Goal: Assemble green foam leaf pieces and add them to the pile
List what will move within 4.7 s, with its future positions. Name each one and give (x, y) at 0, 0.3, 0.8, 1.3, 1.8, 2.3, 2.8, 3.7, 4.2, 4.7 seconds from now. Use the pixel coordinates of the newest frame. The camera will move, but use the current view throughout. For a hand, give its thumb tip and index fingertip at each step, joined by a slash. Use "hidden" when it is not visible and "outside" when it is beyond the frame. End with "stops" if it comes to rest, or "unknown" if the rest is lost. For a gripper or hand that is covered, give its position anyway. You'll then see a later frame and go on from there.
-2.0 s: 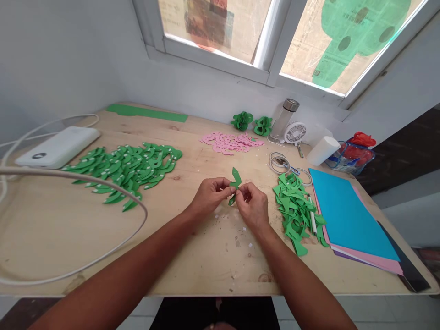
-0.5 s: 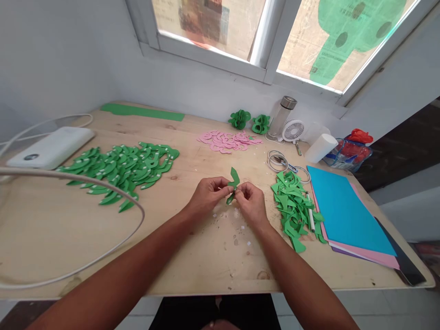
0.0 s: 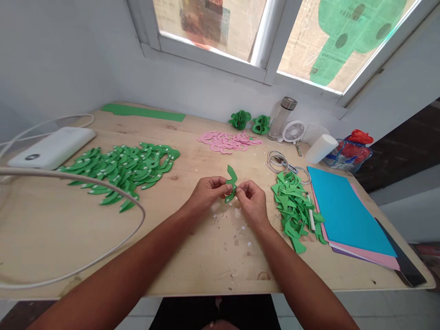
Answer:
left hand: (234, 187)/(231, 192) (233, 186)/(226, 191) (236, 191)/(232, 194) (236, 193)/(232, 197) (234, 194)/(232, 198) (239, 194)/(239, 188) (235, 189)/(233, 189) stops

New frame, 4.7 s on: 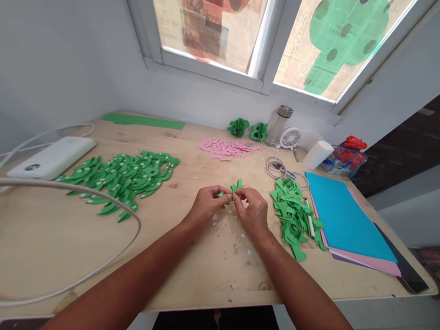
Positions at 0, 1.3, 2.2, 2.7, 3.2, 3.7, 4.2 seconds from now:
green foam leaf piece: (234, 188) (236, 189) (233, 187) (233, 186) (235, 185) (243, 187) (243, 185)
right hand: (237, 197)/(234, 198) (237, 196)/(235, 200) (237, 196)/(236, 195) (242, 195)/(241, 201) (238, 196)/(235, 199) (244, 192)/(245, 195) (245, 191)/(239, 193)

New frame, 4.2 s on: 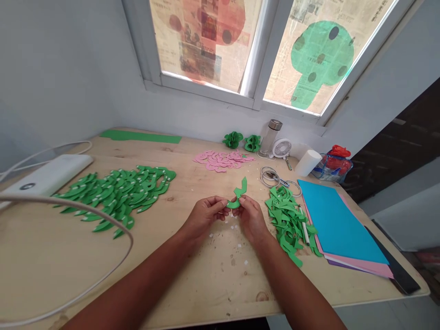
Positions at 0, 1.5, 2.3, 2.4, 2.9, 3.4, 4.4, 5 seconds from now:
right hand: (240, 200)/(235, 202) (234, 203)/(234, 207) (231, 205)/(237, 215) (231, 206)/(235, 214) (233, 204)/(232, 208) (232, 208)/(230, 210) stops

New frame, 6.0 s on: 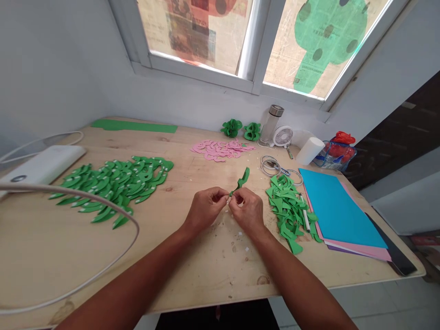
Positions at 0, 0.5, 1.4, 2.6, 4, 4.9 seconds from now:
green foam leaf piece: (240, 183) (228, 172) (230, 171) (235, 180) (236, 181) (225, 190)
left hand: (228, 199)/(231, 201) (223, 187)/(221, 189) (223, 188)/(223, 189) (230, 194)/(227, 198) (227, 191)/(226, 195) (225, 190)/(224, 194)
right hand: (235, 198)/(233, 203) (232, 203)/(229, 205) (235, 194)/(231, 202) (235, 194)/(233, 195) (235, 192)/(234, 192) (227, 200)/(223, 200)

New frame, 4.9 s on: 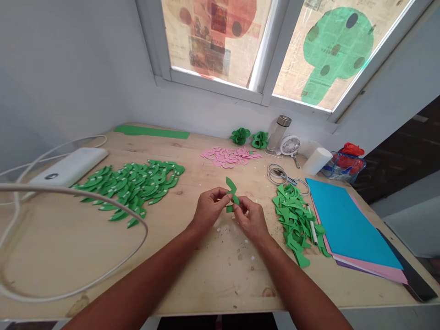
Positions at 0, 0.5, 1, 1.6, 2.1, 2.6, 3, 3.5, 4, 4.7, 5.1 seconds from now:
green foam leaf piece: (234, 196) (235, 196) (243, 190) (243, 190) (241, 191) (241, 191) stops
green foam leaf piece with white dots: hidden hidden hidden hidden hidden hidden (155, 224) (169, 232) (226, 207) (232, 210) (226, 193)
pile of white-dotted green foam leaves: (133, 186) (133, 186) (133, 186) (133, 186) (144, 183) (171, 190) (165, 191) stops
left hand: (234, 196)/(233, 201) (234, 195)/(235, 201) (222, 187)/(223, 190) (162, 179)/(164, 174) (131, 177)/(119, 173) (156, 183)/(148, 175) (160, 228)/(154, 229) (155, 239)/(154, 241) (215, 214)/(219, 213) (230, 208)/(225, 212) (223, 195)/(219, 196)
right hand: (235, 206)/(231, 206) (237, 204)/(232, 208) (243, 196)/(240, 198) (244, 197)/(240, 200) (241, 198)/(239, 199) (242, 199)/(238, 200) (242, 198)/(238, 202) (240, 200)/(236, 201) (242, 204)/(238, 203) (240, 203)/(235, 203) (240, 199)/(235, 201)

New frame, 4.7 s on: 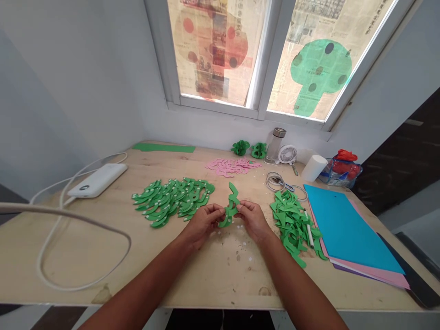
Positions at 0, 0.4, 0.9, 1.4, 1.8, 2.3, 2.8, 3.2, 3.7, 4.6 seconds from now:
green foam leaf piece with white dots: (229, 213) (223, 198) (231, 200) (229, 200) stops
left hand: (227, 211)/(224, 215) (221, 199)/(218, 200) (228, 201)/(225, 204) (226, 201)/(223, 203) stops

